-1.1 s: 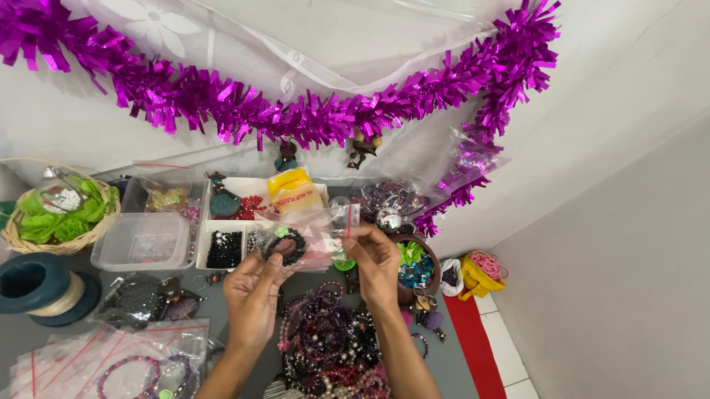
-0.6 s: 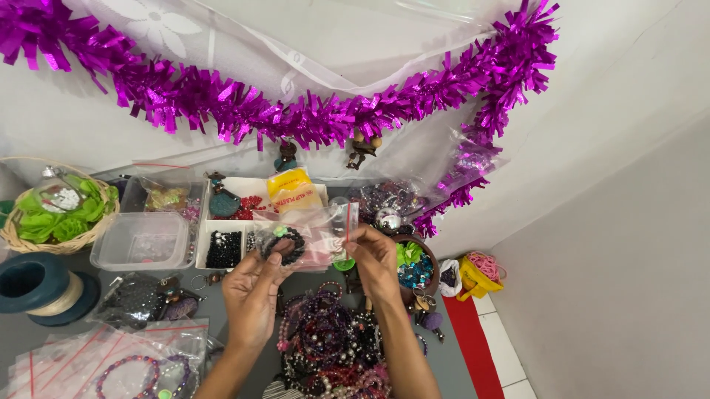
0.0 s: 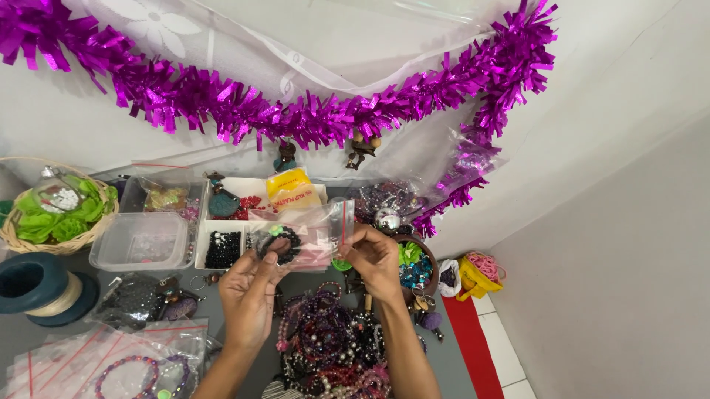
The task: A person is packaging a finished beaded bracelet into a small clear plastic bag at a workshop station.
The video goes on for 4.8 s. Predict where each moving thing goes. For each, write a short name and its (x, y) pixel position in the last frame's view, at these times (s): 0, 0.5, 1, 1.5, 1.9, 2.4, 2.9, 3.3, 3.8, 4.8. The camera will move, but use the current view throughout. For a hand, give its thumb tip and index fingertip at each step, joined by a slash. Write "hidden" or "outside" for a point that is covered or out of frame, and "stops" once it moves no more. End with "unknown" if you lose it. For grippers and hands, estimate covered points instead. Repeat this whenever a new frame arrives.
clear zip bag with black beaded bracelet: (297, 236) (297, 237) (301, 237) (305, 246) (311, 289) (308, 294) (305, 275) (306, 284) (314, 275) (123, 392)
left hand: (274, 259)/(277, 243) (275, 259)/(275, 243) (279, 260)/(281, 245) (285, 262)/(257, 231) (305, 274)/(302, 264) (294, 279)/(290, 267) (277, 268)/(257, 225) (311, 290)/(309, 255) (305, 285)/(312, 256) (132, 377)/(124, 380)
right hand: (340, 249)/(345, 249) (339, 253)/(343, 252) (343, 250)/(349, 253) (350, 239)/(347, 242) (322, 275)/(326, 270) (324, 279)/(328, 271) (336, 257)/(338, 259) (305, 287)/(306, 272) (348, 252)/(351, 250) (325, 286)/(324, 282)

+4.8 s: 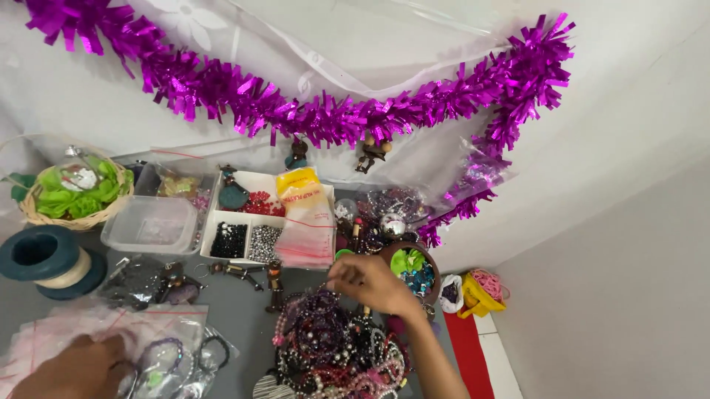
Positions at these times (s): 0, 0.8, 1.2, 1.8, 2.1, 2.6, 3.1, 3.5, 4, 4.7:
empty small clear zip bag: hidden (308, 245) (318, 233) (304, 251) (302, 247) (306, 248) (290, 244) (285, 247) (291, 265) (310, 271)
small purple beaded bracelet: hidden hidden hidden hidden hidden (330, 290) (328, 281) (326, 273) (324, 264) (334, 257)
clear zip bag with pink and purple bracelet: hidden (54, 321) (61, 321) (75, 322) stops
left hand: (133, 361)/(124, 364) (95, 322)/(43, 321) (149, 334)/(93, 336) (322, 273)/(306, 261) (293, 263)/(283, 227) (314, 270)/(314, 226) (298, 268)/(288, 212) (294, 269)/(287, 210) (292, 298)/(294, 234) (317, 296)/(314, 239)
right hand: (329, 287)/(329, 283) (324, 256)/(325, 255) (344, 241)/(345, 238) (318, 287)/(329, 281) (326, 259)/(338, 264) (322, 260)/(330, 257) (310, 293)/(309, 296) (318, 292)/(315, 295) (341, 263)/(335, 258) (353, 258)/(347, 255)

